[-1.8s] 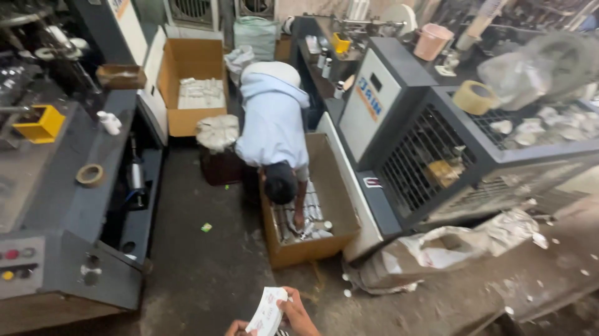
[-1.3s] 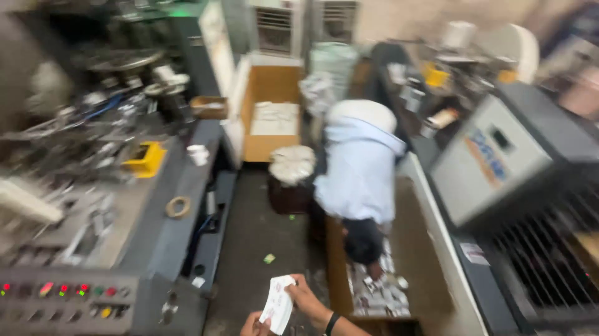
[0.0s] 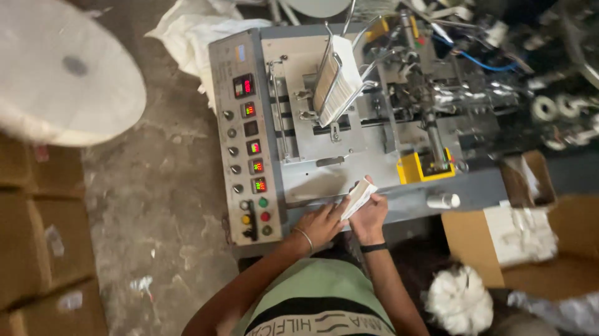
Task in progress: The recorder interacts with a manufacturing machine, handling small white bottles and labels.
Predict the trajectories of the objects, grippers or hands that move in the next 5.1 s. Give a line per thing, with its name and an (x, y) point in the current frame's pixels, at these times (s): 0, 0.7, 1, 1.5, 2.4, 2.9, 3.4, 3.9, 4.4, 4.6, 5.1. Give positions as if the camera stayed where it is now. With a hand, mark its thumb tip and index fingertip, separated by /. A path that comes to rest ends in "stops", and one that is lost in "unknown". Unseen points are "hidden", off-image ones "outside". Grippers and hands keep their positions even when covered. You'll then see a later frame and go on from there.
stack of printed paper cup blanks: (358, 199) (378, 175) (384, 171) (390, 167) (347, 171) (348, 184) (344, 188) (341, 188) (358, 182) (366, 184) (340, 185)
left hand: (344, 225)/(346, 197) (371, 189)/(368, 190) (377, 185)/(378, 186) (359, 186)/(357, 189) (319, 143)/(347, 162) (349, 167)/(350, 180) (336, 195)/(334, 182) (330, 199)/(334, 175) (345, 153)/(360, 171) (390, 180)/(374, 188) (339, 179)/(335, 177)
right hand: (376, 194)/(368, 176) (391, 177)/(406, 161) (396, 191)/(406, 178) (397, 186)/(406, 173) (352, 197)/(356, 167) (327, 221)/(333, 210) (359, 194)/(359, 176) (393, 182)/(403, 168) (349, 201)/(366, 177) (339, 203)/(340, 196) (352, 198)/(350, 176)

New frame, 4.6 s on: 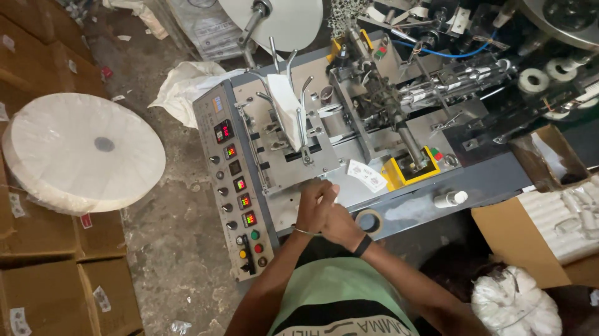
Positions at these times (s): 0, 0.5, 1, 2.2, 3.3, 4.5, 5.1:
stack of printed paper cup blanks: (328, 196) (313, 201) (322, 205) (323, 203) (322, 206) (311, 205) (320, 202)
left hand: (336, 189)/(329, 199) (307, 196)/(307, 195) (311, 218)/(313, 203) (333, 208)/(333, 206) (308, 219)/(314, 204) (302, 185)/(309, 211) (310, 218)/(311, 195)
right hand: (313, 219)/(315, 212) (331, 212)/(323, 191) (367, 184)/(371, 170) (306, 234)/(308, 227) (366, 184)/(373, 169) (301, 239)/(303, 225) (362, 185)/(371, 171)

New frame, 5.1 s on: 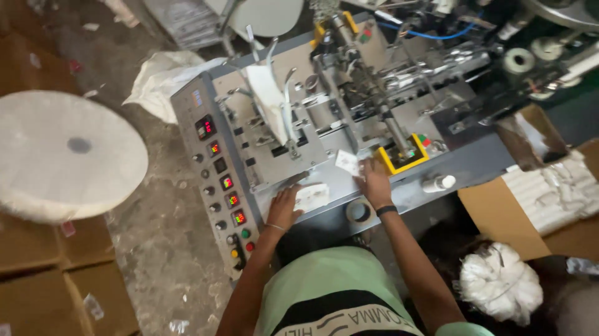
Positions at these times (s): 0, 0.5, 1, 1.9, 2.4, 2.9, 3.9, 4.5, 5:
stack of printed paper cup blanks: (312, 197) (316, 184) (312, 189) (312, 194) (314, 187) (308, 197) (315, 221) (283, 194) (299, 197)
left hand: (302, 213)/(302, 190) (312, 176)/(311, 166) (330, 179)/(319, 188) (303, 211)/(307, 196) (305, 182)/(308, 178) (294, 175)/(306, 188) (315, 232)/(310, 233) (284, 199)/(279, 188) (286, 209)/(278, 192)
right hand: (353, 177)/(361, 162) (328, 198)/(331, 179) (308, 207)/(311, 195) (351, 181)/(357, 163) (332, 202)/(330, 176) (302, 215)/(298, 178) (306, 209)/(307, 195) (272, 189)/(268, 168) (309, 204)/(305, 168)

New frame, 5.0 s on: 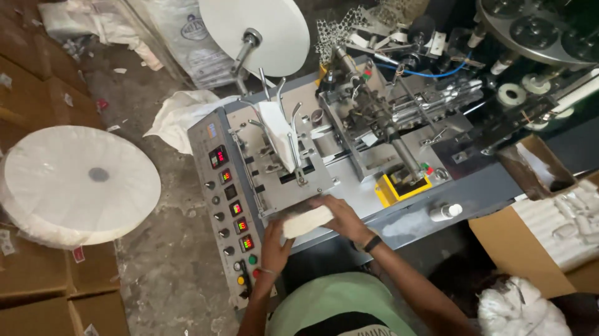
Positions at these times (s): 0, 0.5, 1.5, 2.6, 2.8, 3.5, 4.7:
stack of printed paper cup blanks: (307, 221) (310, 214) (308, 220) (305, 225) (301, 229) (313, 232) (309, 234)
left hand: (294, 234)/(286, 217) (306, 230)/(288, 209) (299, 233)/(290, 214) (307, 239)/(292, 218) (309, 238)/(294, 217) (306, 240)/(301, 223) (299, 243)/(296, 226)
right hand: (317, 229)/(313, 193) (319, 226)/(331, 193) (325, 225)/(321, 205) (316, 239)/(314, 206) (312, 247)/(304, 212) (318, 239)/(313, 213) (314, 239)/(311, 222)

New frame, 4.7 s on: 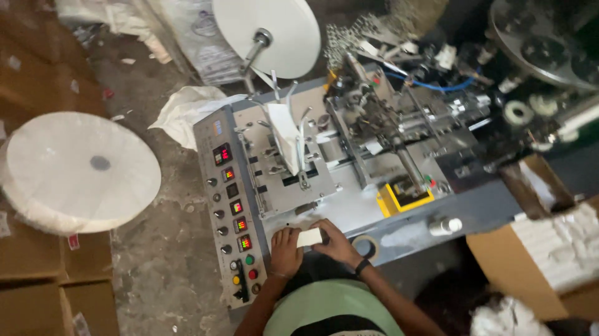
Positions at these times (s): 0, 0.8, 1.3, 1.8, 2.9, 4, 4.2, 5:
stack of printed paper cup blanks: (309, 238) (277, 101) (285, 113) (285, 113) (285, 113) hidden hidden hidden
long stack of white paper cups: (580, 121) hidden hidden hidden outside outside outside (542, 193)
left hand: (298, 246)/(297, 229) (313, 288)/(310, 279) (309, 251)/(306, 241) (299, 153)/(289, 145) (403, 250)/(385, 234) (569, 167)/(548, 162) (563, 173)/(559, 169) (504, 254)/(468, 242)
right hand: (314, 243)/(313, 226) (293, 127)/(274, 110) (355, 229)/(357, 221) (385, 284)/(386, 277) (572, 126)/outside outside (594, 182)/(572, 159) (471, 222)/(465, 214)

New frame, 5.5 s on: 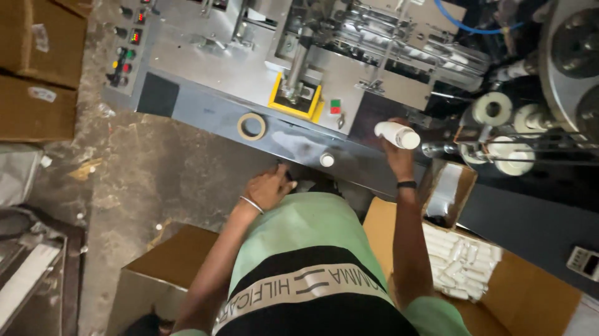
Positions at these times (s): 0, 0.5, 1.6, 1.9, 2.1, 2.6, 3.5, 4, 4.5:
long stack of white paper cups: (398, 135) (353, 178) (282, 178) (302, 181) (340, 173) (371, 172) (367, 166) hidden hidden
short stack of white paper cups: hidden hidden hidden hidden hidden (310, 174) (299, 167) (338, 171) (341, 167)
left hand: (294, 186)/(286, 169) (327, 178)/(349, 193) (284, 184)/(280, 172) (302, 170)/(309, 174) (313, 167)/(321, 174) (313, 177)/(307, 169) (300, 165)/(296, 161) (327, 165)/(333, 163) (338, 165)/(333, 160)
right hand: (386, 136)/(396, 124) (379, 168)/(380, 127) (336, 170)/(344, 155) (329, 171)/(334, 157) (332, 175)/(335, 164) (362, 177)/(373, 164) (355, 168)/(360, 159) (361, 163)/(366, 145) (494, 151)/(555, 139)

